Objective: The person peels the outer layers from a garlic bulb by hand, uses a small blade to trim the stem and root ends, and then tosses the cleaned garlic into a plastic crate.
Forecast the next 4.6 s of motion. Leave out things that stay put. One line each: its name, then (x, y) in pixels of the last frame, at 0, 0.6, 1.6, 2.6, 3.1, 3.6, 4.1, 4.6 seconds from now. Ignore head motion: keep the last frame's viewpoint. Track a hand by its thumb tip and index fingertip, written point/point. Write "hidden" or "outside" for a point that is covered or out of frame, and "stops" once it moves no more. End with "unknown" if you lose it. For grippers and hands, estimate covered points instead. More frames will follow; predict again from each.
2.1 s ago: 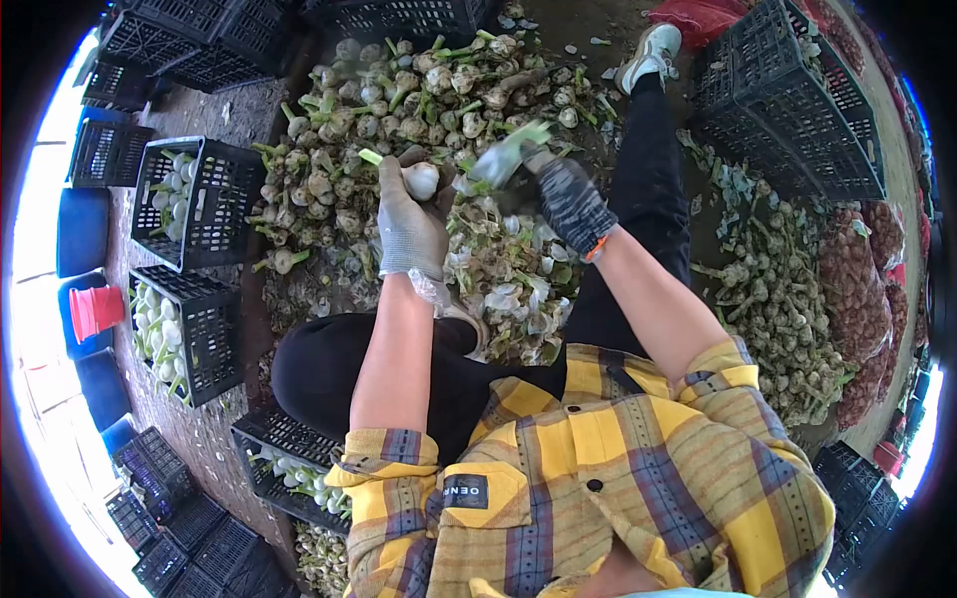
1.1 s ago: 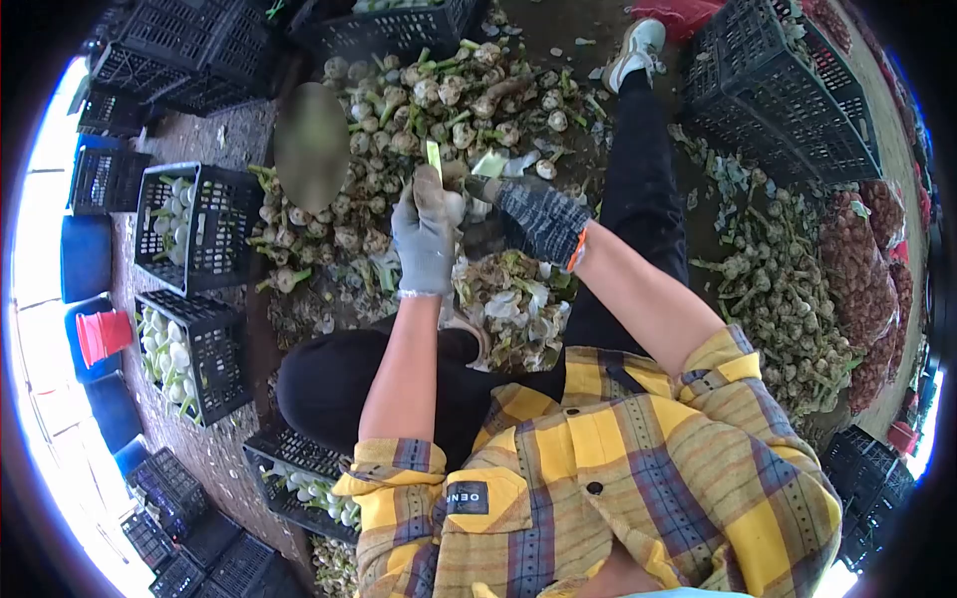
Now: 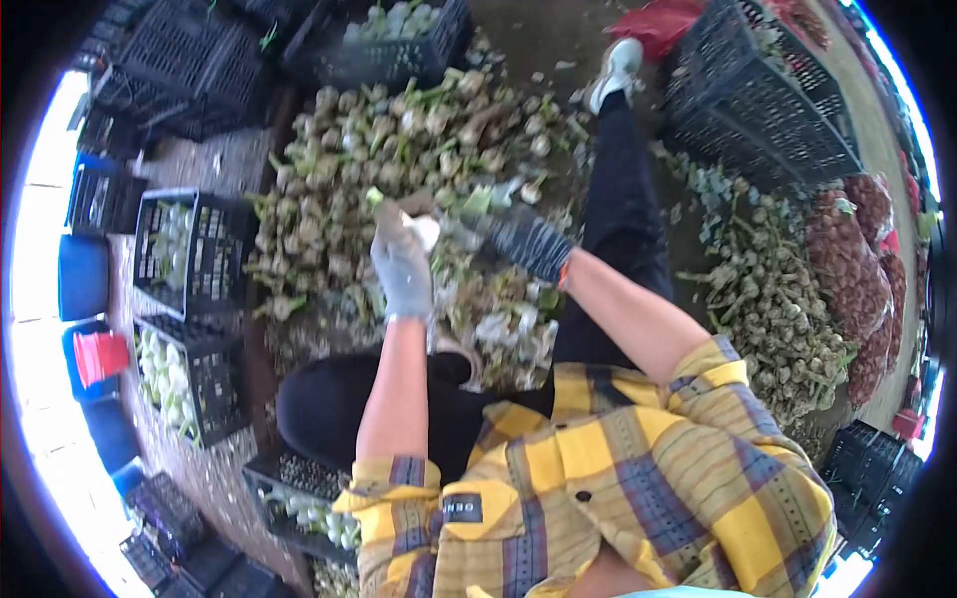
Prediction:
garlic bulb with green stem: (423, 230) (438, 234) (445, 229) (423, 230) (400, 235) (419, 241) (438, 238) (453, 211)
left hand: (385, 206)/(421, 204) (406, 207)/(436, 206) (430, 209)/(431, 194) (389, 206)/(408, 202) (365, 225)/(387, 215) (389, 221)/(416, 216) (407, 222)/(429, 217) (437, 191)/(449, 194)
right hand: (465, 237)/(454, 215) (455, 218)/(440, 221) (461, 229)/(454, 226) (468, 230)/(469, 219) (485, 281)/(490, 253) (449, 264)/(444, 236) (477, 241)/(489, 221) (514, 252)/(523, 249)

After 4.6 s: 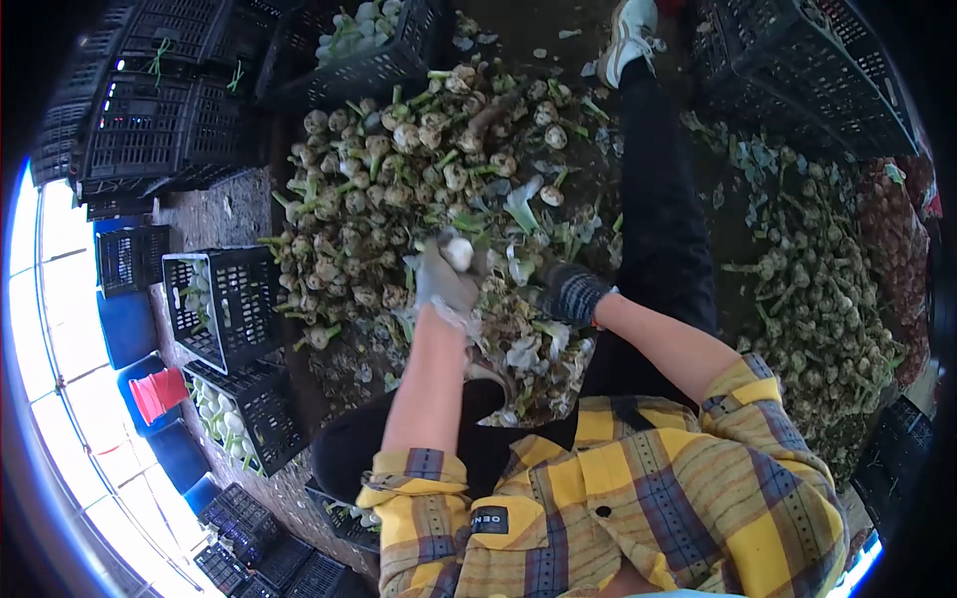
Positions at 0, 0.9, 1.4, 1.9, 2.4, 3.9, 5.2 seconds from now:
garlic bulb with green stem: (552, 194) (492, 240) (451, 272) (419, 281) (432, 269) (446, 258) (417, 285)
left hand: (435, 234)/(450, 232) (432, 239)/(445, 234) (420, 264)/(435, 258) (372, 301)/(390, 283) (381, 316)/(396, 288) (408, 295)/(408, 277) (358, 310)/(398, 287)
right hand: (528, 294)/(541, 282) (543, 207)/(547, 189) (462, 275)/(455, 274) (461, 287)/(469, 259) (419, 308)/(424, 312) (436, 291)/(438, 282) (451, 305)/(454, 285)

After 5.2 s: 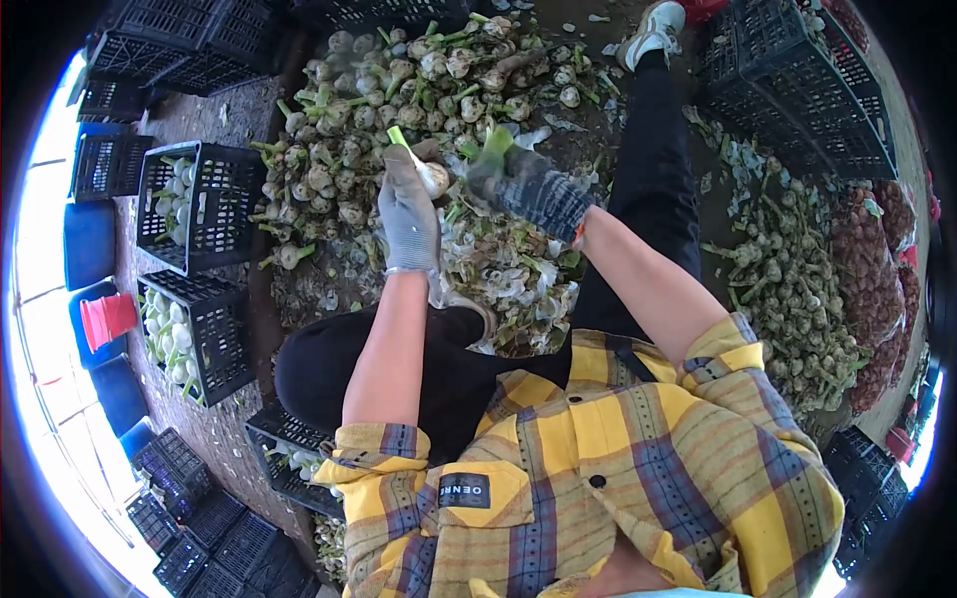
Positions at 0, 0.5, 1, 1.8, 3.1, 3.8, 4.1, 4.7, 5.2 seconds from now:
garlic bulb with green stem: (431, 178) (445, 181) (437, 178) (432, 183) (467, 174) outside hidden hidden hidden
garlic bulb with green stem: hidden hidden hidden hidden hidden hidden hidden (560, 61) (474, 151)
left hand: (394, 149)/(431, 150) (423, 156)/(440, 160) (433, 156)/(434, 146) (408, 154)/(426, 154) (435, 135)/(475, 154) (444, 133)/(432, 136) (477, 134)/(472, 137) (492, 135)/(492, 140) (446, 133)/(454, 126)
right hand: (479, 178)/(480, 168) (462, 175)/(445, 169) (469, 186)/(471, 167) (480, 182)/(466, 183) (496, 192)/(496, 180) outside (557, 43)/(576, 28) (573, 58)/(573, 49) (501, 119)/(486, 123)

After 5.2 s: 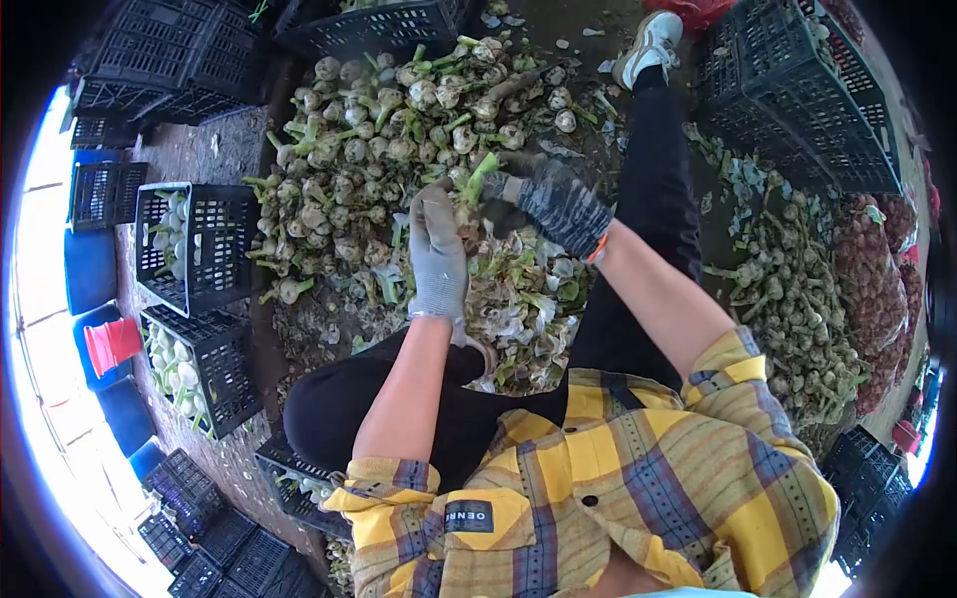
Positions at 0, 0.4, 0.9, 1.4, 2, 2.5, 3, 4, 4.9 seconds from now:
garlic bulb with green stem: (464, 214) (445, 230) (448, 231) (450, 214) (446, 220) (428, 230) (395, 237) (433, 238) (422, 241)
left hand: (432, 197)/(442, 181) (427, 223)/(423, 205) (416, 216)/(428, 205) (424, 212)/(458, 210) (417, 210)/(447, 213) (420, 214)/(423, 205) (356, 223)/(394, 216) (413, 219)/(425, 202) (396, 217)/(412, 216)
right hand: (489, 181)/(475, 182) (462, 226)/(458, 216) (476, 232)/(467, 221) (478, 211)/(478, 211) (473, 210)/(464, 211) (463, 234)/(452, 220) (489, 228)/(479, 215) (464, 240)/(459, 225) (496, 194)/(488, 191)

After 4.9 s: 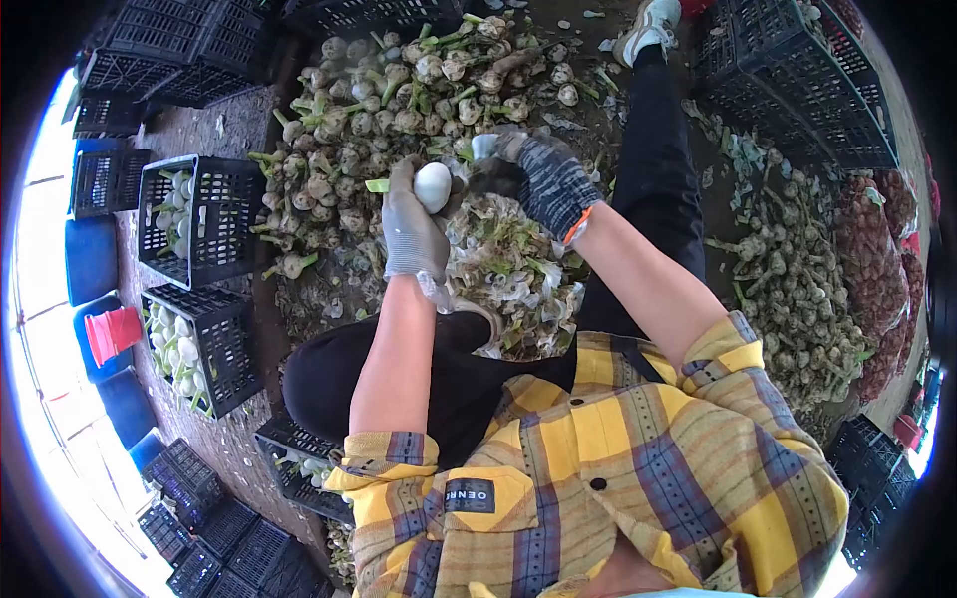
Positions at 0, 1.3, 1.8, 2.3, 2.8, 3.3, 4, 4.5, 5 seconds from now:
garlic bulb with green stem: (567, 94) hidden hidden (508, 146) (464, 181) (454, 185) (448, 182) (456, 183) (457, 182)
left hand: (407, 160)/(422, 161) (474, 151)/(468, 149) (490, 155)/(489, 154) (486, 156)/(478, 152) (446, 175)/(443, 163) (441, 183)/(436, 168) (451, 177)/(439, 161) (426, 168)/(460, 180) (435, 170)/(461, 176)
right hand: (506, 137)/(497, 137) (533, 52)/(539, 49) (564, 99)/(562, 81) (517, 127)/(510, 131) (479, 167)/(474, 186) (477, 190)/(476, 196) (484, 172)/(482, 174) (482, 169)/(478, 169) (480, 169)/(465, 153)

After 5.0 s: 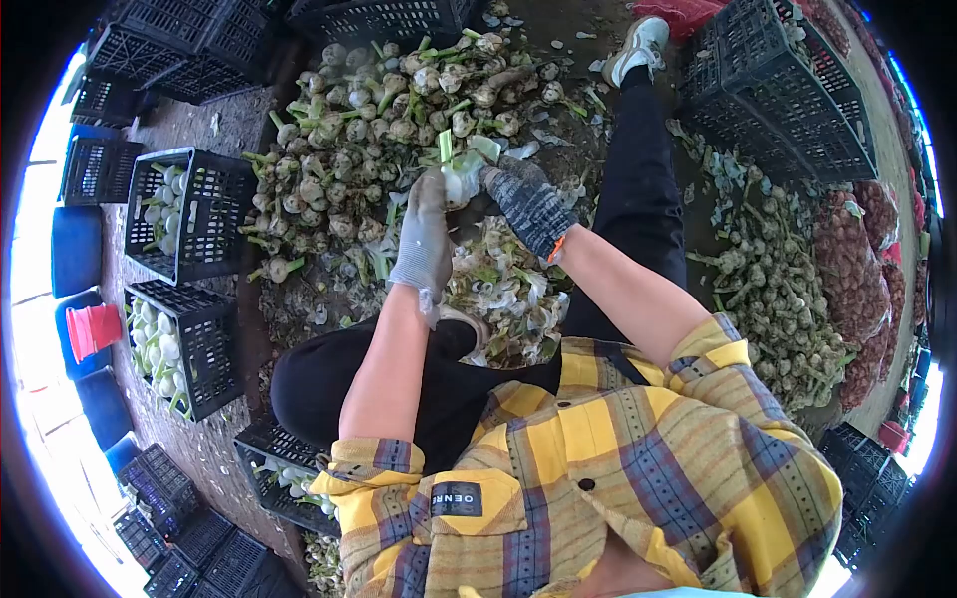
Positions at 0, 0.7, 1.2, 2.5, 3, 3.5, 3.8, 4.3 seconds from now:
garlic bulb with green stem: (456, 184) (422, 191) (441, 197) (446, 190) (442, 194) (427, 198) (439, 211) (449, 204)
left hand: (438, 169)/(460, 178) (400, 181)/(423, 177) (408, 172)/(436, 174) (423, 169)/(428, 162) (423, 169)/(425, 166) (395, 181)/(409, 170) (404, 172)/(428, 166) (421, 171)/(436, 165)
right hand: (480, 172)/(465, 157) (532, 139)/(510, 134) (470, 190)/(463, 193) (488, 175)/(473, 171) (472, 184)/(463, 179) (494, 207)/(500, 177) (469, 195)/(452, 199) (469, 189)/(452, 196)

